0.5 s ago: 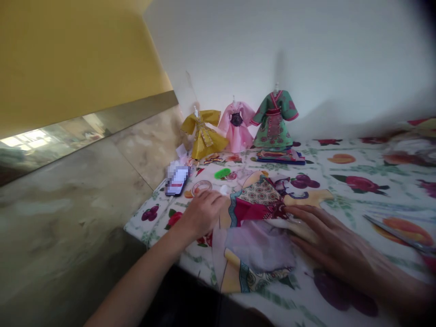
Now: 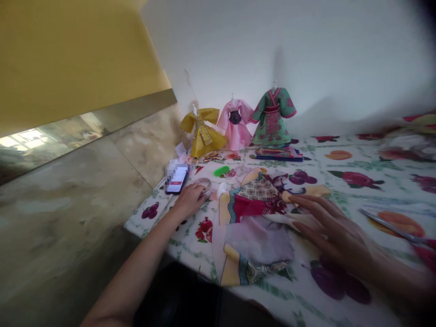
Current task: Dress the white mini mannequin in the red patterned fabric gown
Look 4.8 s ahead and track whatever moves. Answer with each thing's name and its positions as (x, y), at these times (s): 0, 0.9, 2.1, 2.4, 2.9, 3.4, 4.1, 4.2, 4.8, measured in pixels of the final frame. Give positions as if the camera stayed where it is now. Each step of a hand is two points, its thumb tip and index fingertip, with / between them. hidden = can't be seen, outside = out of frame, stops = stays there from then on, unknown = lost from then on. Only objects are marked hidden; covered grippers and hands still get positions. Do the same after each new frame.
white tape roll: (202, 186) (268, 196) (289, 202) (300, 206) (277, 200) (273, 197) (292, 221) (291, 222) (292, 231)
red-handled scissors: (412, 240) (412, 240) (412, 240) (412, 240) outside outside (384, 288) (382, 287) (381, 290)
left hand: (205, 195)/(206, 195) (263, 218)/(269, 214) (291, 225)/(300, 206) (294, 228)/(312, 213) (287, 213)/(283, 194) (285, 210)/(282, 187) (314, 244)/(314, 211) (315, 247)/(318, 214) (318, 254)/(326, 224)
right hand: (297, 223)/(287, 198) (317, 225)/(304, 210) (331, 220)/(337, 223) (363, 221)/(368, 221) outside outside (370, 302)/(352, 259) (371, 300)/(349, 259) (374, 294)/(343, 260)

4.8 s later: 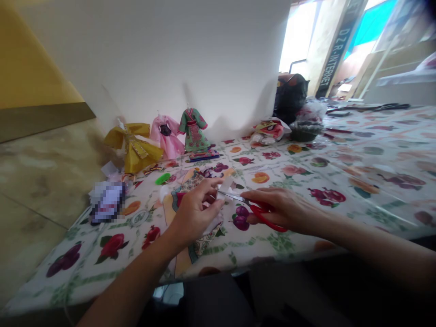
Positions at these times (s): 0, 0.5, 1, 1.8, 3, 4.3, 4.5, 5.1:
white tape roll: (211, 194) (211, 195) (203, 186) (214, 205) hidden (143, 189) stops
red-handled scissors: (253, 206) (253, 206) (292, 184) (281, 185) stops
short strip of white tape: hidden hidden hidden (234, 189) (216, 175) (210, 184) (211, 187) (210, 188)
left hand: (224, 200)/(225, 181) (224, 200)/(226, 182) (211, 190)/(208, 169) (224, 209)/(235, 187) (161, 177)/(161, 173) (205, 185)/(201, 189) (206, 187)/(201, 191) (206, 187)/(202, 193)
right hand: (252, 210)/(240, 201) (253, 211)/(241, 196) (284, 189)/(283, 182) (239, 191)/(242, 193) (218, 180)/(222, 185) (219, 176)/(212, 178) (220, 180)/(211, 180) (225, 180)/(213, 183)

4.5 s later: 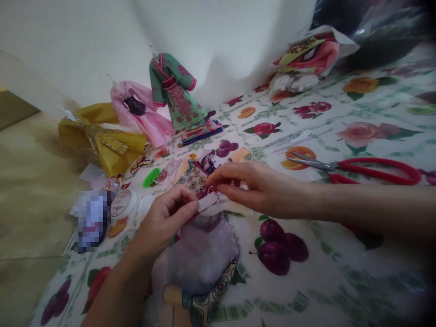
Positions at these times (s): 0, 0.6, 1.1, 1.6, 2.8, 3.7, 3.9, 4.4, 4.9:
left hand: (200, 202)/(195, 208) (202, 198)/(197, 206) (201, 198)/(196, 206) (202, 197)/(198, 206) (209, 200)/(200, 205) (204, 200)/(199, 207) (203, 200)/(198, 207) (204, 198)/(194, 205) (200, 198)/(194, 205)
right hand: (222, 188)/(207, 188) (233, 184)/(212, 194) (232, 189)/(210, 198) (230, 190)/(211, 200) (227, 195)/(209, 200) (224, 211)/(207, 207) (224, 210)/(208, 209) (226, 205)/(209, 203) (229, 204)/(212, 200)

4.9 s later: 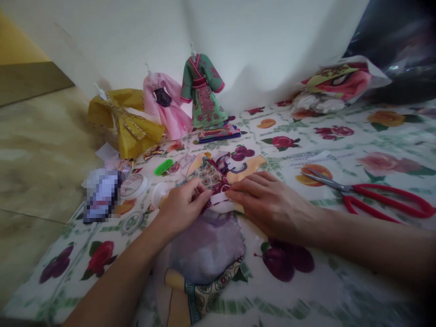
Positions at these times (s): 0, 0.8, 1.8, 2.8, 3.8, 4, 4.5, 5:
right hand: (243, 204)/(226, 197) (241, 207)/(221, 193) (232, 211)/(221, 196) (236, 213)/(228, 205) (229, 215)/(222, 191) (230, 223)/(219, 198) (232, 214)/(230, 199) (228, 212)/(228, 199)

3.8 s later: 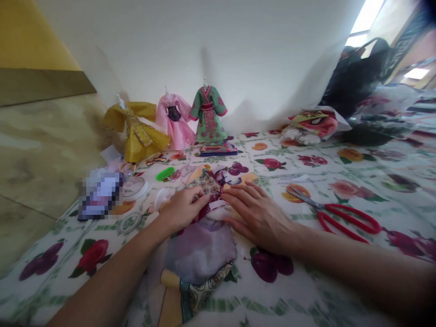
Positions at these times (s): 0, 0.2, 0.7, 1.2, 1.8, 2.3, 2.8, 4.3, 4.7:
left hand: (213, 198)/(204, 207) (217, 204)/(204, 208) (215, 206)/(205, 207) (210, 201)/(204, 208) (215, 202)/(206, 206) (217, 204)/(211, 201) (220, 213)/(217, 207) (212, 207)/(207, 204) (210, 203)/(206, 202)
right hand: (225, 219)/(220, 199) (225, 227)/(217, 205) (228, 218)/(226, 206) (224, 217)/(224, 207) (228, 211)/(226, 203) (235, 202)/(228, 198) (235, 204)/(229, 202) (232, 212)/(223, 211) (232, 208)/(224, 204)

